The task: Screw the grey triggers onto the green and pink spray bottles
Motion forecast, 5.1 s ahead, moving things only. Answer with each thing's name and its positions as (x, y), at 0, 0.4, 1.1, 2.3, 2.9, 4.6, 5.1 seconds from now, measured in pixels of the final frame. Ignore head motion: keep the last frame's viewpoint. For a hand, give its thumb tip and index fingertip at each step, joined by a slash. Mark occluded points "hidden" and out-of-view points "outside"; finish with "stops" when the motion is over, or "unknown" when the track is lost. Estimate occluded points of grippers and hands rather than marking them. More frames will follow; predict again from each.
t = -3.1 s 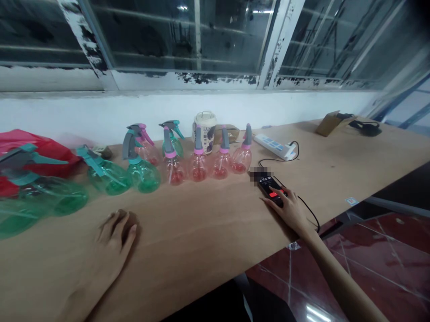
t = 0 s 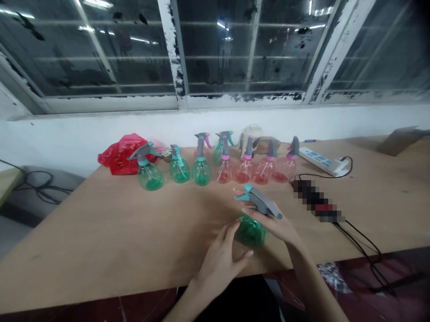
green spray bottle with grey trigger: (253, 224) (262, 227) (254, 212) (249, 213) (249, 213) (164, 224) (96, 210)
left hand: (247, 252)/(242, 222) (222, 218)/(225, 214) (217, 208)/(217, 207) (218, 211)/(219, 210) (218, 211)/(219, 210) (173, 237)/(162, 214) (111, 215)/(85, 208)
right hand: (245, 210)/(239, 196) (251, 209)/(249, 194) (247, 188)/(250, 187) (243, 190)/(245, 189) (244, 188)/(248, 194) (154, 236)/(167, 180) (138, 175)/(155, 163)

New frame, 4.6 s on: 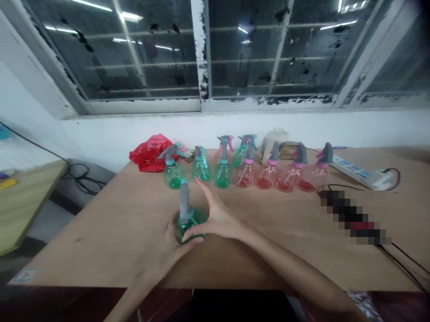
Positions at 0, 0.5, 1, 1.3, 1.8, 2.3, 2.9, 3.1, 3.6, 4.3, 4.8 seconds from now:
green spray bottle with grey trigger: (189, 221) (124, 202) (147, 188) (159, 181) (177, 170) stops
green spray bottle with grey trigger: (173, 173) (171, 175) (174, 192) (208, 220) (226, 223) (242, 220) (271, 214) (270, 214) (269, 211) stops
left hand: (197, 235)/(185, 211) (138, 207)/(117, 198) unknown
right hand: (184, 233)/(195, 179) (164, 172)/(179, 161) (168, 197)/(172, 179) (206, 230)/(200, 204) (227, 232)/(238, 196) (241, 202)/(239, 189) (267, 191)/(271, 191) (268, 190)/(272, 194) (264, 189)/(271, 190) (262, 190)/(266, 186) (264, 188)/(266, 189)

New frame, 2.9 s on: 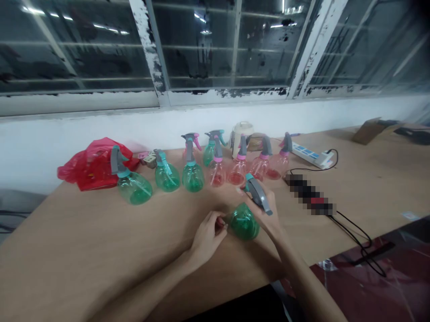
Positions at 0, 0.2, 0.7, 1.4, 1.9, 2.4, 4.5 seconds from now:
right hand: (239, 193)/(243, 192) (240, 193)/(244, 195) (235, 193)/(242, 192) (234, 193)/(238, 188) (235, 191)/(238, 191) (234, 192)/(237, 186) (167, 183)/(174, 173)

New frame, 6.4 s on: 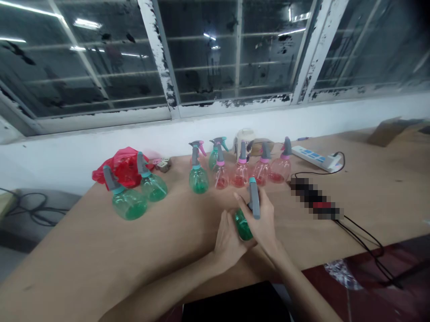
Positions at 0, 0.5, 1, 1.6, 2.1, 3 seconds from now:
left hand: (258, 236)/(246, 212) (256, 239)/(237, 206) (253, 231)/(237, 205) stops
right hand: (238, 197)/(246, 190) (238, 190)/(242, 189) stops

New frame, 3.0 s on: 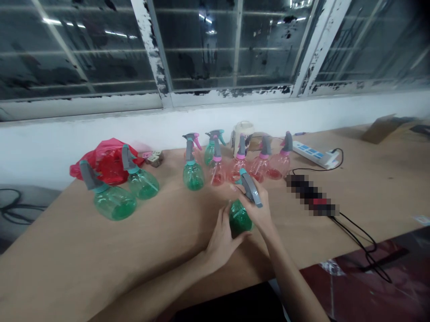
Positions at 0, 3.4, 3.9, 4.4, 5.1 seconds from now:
green spray bottle with grey trigger: (241, 212) hidden (156, 201) (161, 191) (168, 178)
green spray bottle with grey trigger: (193, 174) (193, 174) (193, 174) (193, 174) (193, 186)
black cable: (363, 232) (371, 202) (373, 209) (377, 221) (377, 221)
right hand: (234, 188)/(238, 186) (372, 157)/(372, 155) unknown

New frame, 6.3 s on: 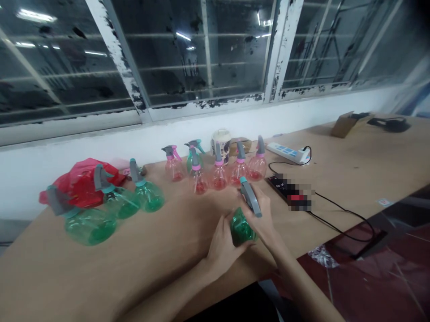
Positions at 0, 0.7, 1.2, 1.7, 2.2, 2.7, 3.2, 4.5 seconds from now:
green spray bottle with grey trigger: (244, 223) (243, 222) (243, 221) (243, 222) (243, 220) (242, 221) (212, 213) (173, 190)
right hand: (238, 194)/(239, 195) (233, 196)/(239, 198) (231, 198)/(238, 193) (233, 195)/(238, 196) (230, 198)/(238, 191) (231, 196)/(237, 191) (204, 216)/(212, 196) (193, 177)/(205, 165)

